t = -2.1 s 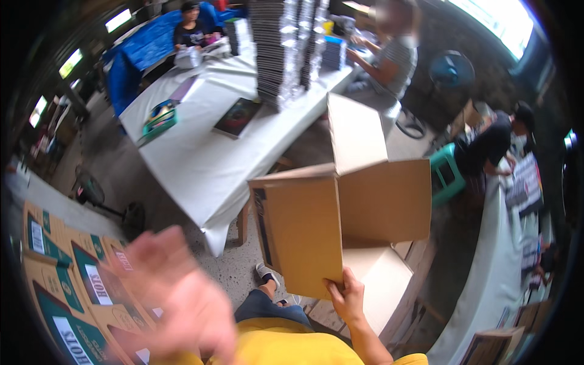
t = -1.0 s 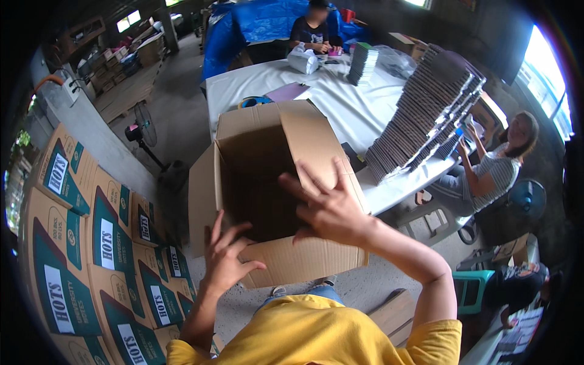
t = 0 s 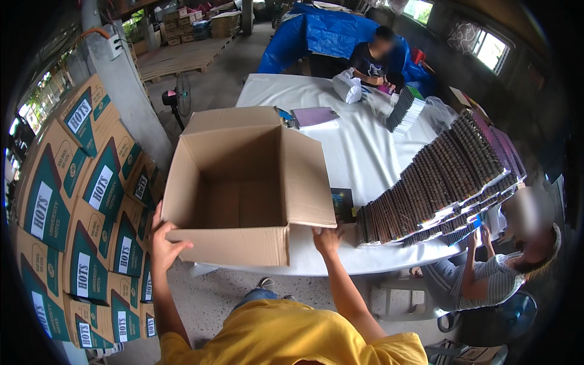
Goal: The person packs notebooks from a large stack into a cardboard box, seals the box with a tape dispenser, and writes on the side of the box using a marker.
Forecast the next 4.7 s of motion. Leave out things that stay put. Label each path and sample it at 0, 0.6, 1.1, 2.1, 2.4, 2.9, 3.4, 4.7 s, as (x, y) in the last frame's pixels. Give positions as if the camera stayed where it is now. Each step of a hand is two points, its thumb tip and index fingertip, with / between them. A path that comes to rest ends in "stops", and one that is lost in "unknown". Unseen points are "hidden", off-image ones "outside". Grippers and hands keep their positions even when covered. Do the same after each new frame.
open cardboard box: (237, 187) (273, 188) (280, 200) (280, 200) (280, 200) (271, 191) (259, 187) (252, 191)
thick bundle of magenta notebooks: (461, 155) (461, 155) (461, 155) (474, 147) (407, 168) (266, 169) (239, 184) (234, 177)
left hand: (189, 245)/(178, 233) (227, 247)/(214, 232) (365, 226)/(382, 152) (445, 106)/(466, 121) (437, 194)/(356, 62) (232, 260)/(228, 228) (209, 243)/(206, 228) (444, 174)/(440, 184)
right hand: (311, 226)/(329, 213) (357, 217)/(351, 205) (473, 238)/(474, 225) (510, 190)/(505, 155) (450, 218)/(422, 156) (276, 157)/(268, 163) (243, 174)/(239, 183) (472, 207)/(453, 188)

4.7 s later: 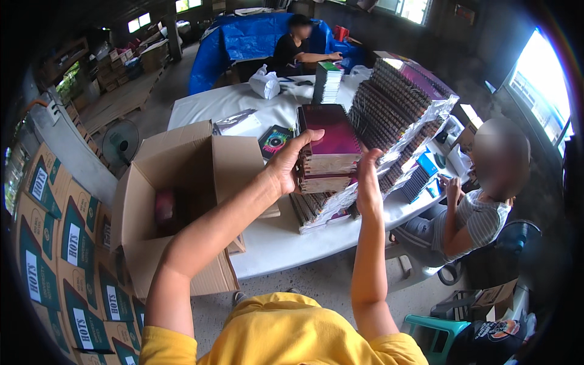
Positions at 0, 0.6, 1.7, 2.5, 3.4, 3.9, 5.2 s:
thick bundle of magenta notebooks: (328, 148) (179, 173) (163, 235) stops
thick bundle of magenta notebooks: (401, 91) (401, 91) (401, 91) (401, 91) (390, 93) (313, 60) (194, 201)
left hand: (318, 128)/(329, 141) (160, 194)/(167, 147) (156, 265)/(137, 239) (212, 129)/(254, 105) (383, 57)/(385, 74) (287, 50)/(312, 37) (145, 259)/(138, 233)
right hand: (374, 151)/(354, 140) (193, 172)/(207, 133) (164, 227)/(165, 239) (404, 165)/(402, 144) (418, 114)/(426, 104) (425, 95)/(399, 61) (194, 190)/(198, 201)

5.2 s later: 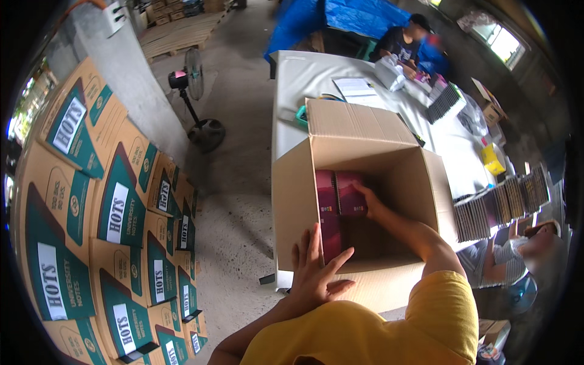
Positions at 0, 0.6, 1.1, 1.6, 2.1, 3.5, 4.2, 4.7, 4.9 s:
wrapped pack of magenta notebooks: hidden (559, 219) (550, 195) (563, 204) (533, 227) (358, 238) (358, 237) (358, 238) (366, 235)
wrapped pack of magenta notebooks: hidden (553, 224) (544, 205) (558, 196) (526, 215) hidden hidden hidden hidden
left hand: (353, 282)/(349, 251) (460, 301)/(463, 242) (551, 183)/(548, 191) (565, 220)/(564, 183) (531, 248)/(534, 182) (342, 287)/(338, 273) unknown
right hand: (355, 181)/(345, 189) (480, 270)/(484, 219) (554, 199)/(541, 190) (548, 214)/(550, 203) (524, 218)/(516, 196) (363, 228)/(368, 241) (364, 227)/(365, 240) (363, 222)/(359, 227) (364, 213)/(358, 229)

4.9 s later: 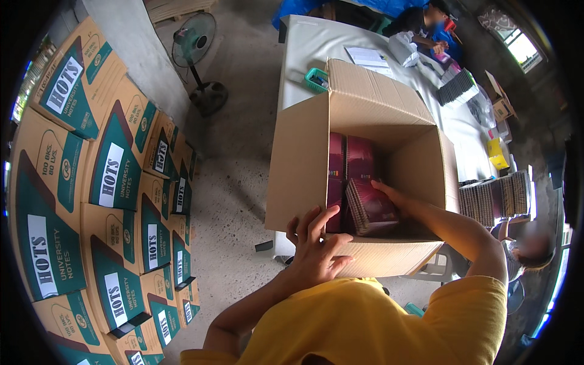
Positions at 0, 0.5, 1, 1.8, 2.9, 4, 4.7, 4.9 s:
wrapped pack of magenta notebooks: (371, 205) (366, 206) (389, 189) (386, 165) (382, 168) stops
wrapped pack of magenta notebooks: hidden hidden hidden hidden hidden (528, 229) (488, 205) (499, 217)
wrapped pack of magenta notebooks: hidden hidden hidden hidden hidden (520, 235) (477, 221) (494, 211)
left hand: (351, 258)/(346, 242) (349, 259)/(347, 242) (349, 260)/(349, 245) (346, 257)/(342, 242) (347, 256)/(342, 237) (502, 245)/(496, 205) (492, 201)/(484, 200) (503, 219)/(491, 201)
right hand: (371, 182)/(362, 199) (381, 185)/(373, 192) (402, 167)/(399, 173) (391, 195)/(383, 154) (358, 188)/(355, 198) (525, 257)/(529, 244) (490, 220)/(481, 211) (497, 227)/(489, 210)

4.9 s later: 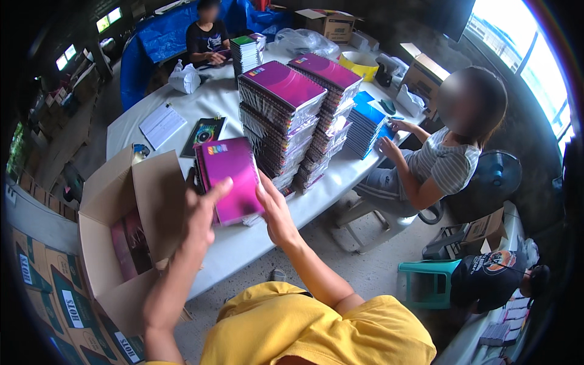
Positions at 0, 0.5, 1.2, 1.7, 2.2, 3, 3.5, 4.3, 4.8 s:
wrapped pack of magenta notebooks: (230, 178) (189, 207) (168, 254) (183, 252) (159, 255) stops
wrapped pack of magenta notebooks: (208, 182) (149, 214) (58, 264) (61, 257) (94, 228) (148, 225) (148, 219) stops
wrapped pack of magenta notebooks: (281, 91) (281, 91) (281, 91) (281, 91) (281, 91) (281, 91) (281, 91) (277, 93) (254, 89)
wrapped pack of magenta notebooks: (325, 76) (325, 76) (325, 76) (325, 76) (325, 76) (325, 76) (325, 76) (325, 72) (387, 90)
left hand: (228, 177)/(219, 166) (131, 247)/(133, 184) (53, 274)/(54, 258) (51, 270)/(54, 252) (61, 242)/(79, 220) unknown
right hand: (257, 185)/(254, 168) (196, 214)/(204, 161) (157, 262)/(168, 235) (197, 270)/(184, 234) (72, 252)/(64, 207) (116, 239)/(109, 213) (278, 218)/(278, 179) (339, 67)/(332, 62) (409, 96)/(382, 66)

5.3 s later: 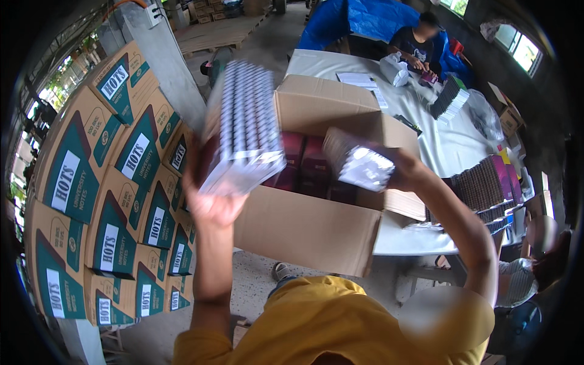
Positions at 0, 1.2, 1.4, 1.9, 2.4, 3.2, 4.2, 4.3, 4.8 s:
wrapped pack of magenta notebooks: (239, 130) (311, 189) stops
wrapped pack of magenta notebooks: (360, 161) (348, 195) (345, 195) stops
wrapped pack of magenta notebooks: (497, 178) (497, 178) (497, 178) (497, 178) (493, 181) (460, 157) (260, 129) stops
wrapped pack of magenta notebooks: (513, 182) (513, 182) (513, 182) (513, 182) (509, 185) (535, 195) (295, 126) (317, 127) (321, 147)
left hand: (188, 150)/(215, 122) (174, 127)/(201, 106) (225, 142)/(240, 108) (456, 231)/(446, 192) (500, 169)/(489, 172) (442, 150)/(459, 148) (251, 149)/(233, 109) (232, 139)/(222, 107) (198, 154)/(197, 125)
right hand: (376, 146)/(360, 156) (341, 212)/(352, 200) (335, 200)/(337, 192) (500, 221)/(503, 212) (527, 176)/(506, 180) (534, 209)/(524, 187) (300, 121)/(313, 108) (320, 121)/(327, 121) (295, 168)/(303, 134)

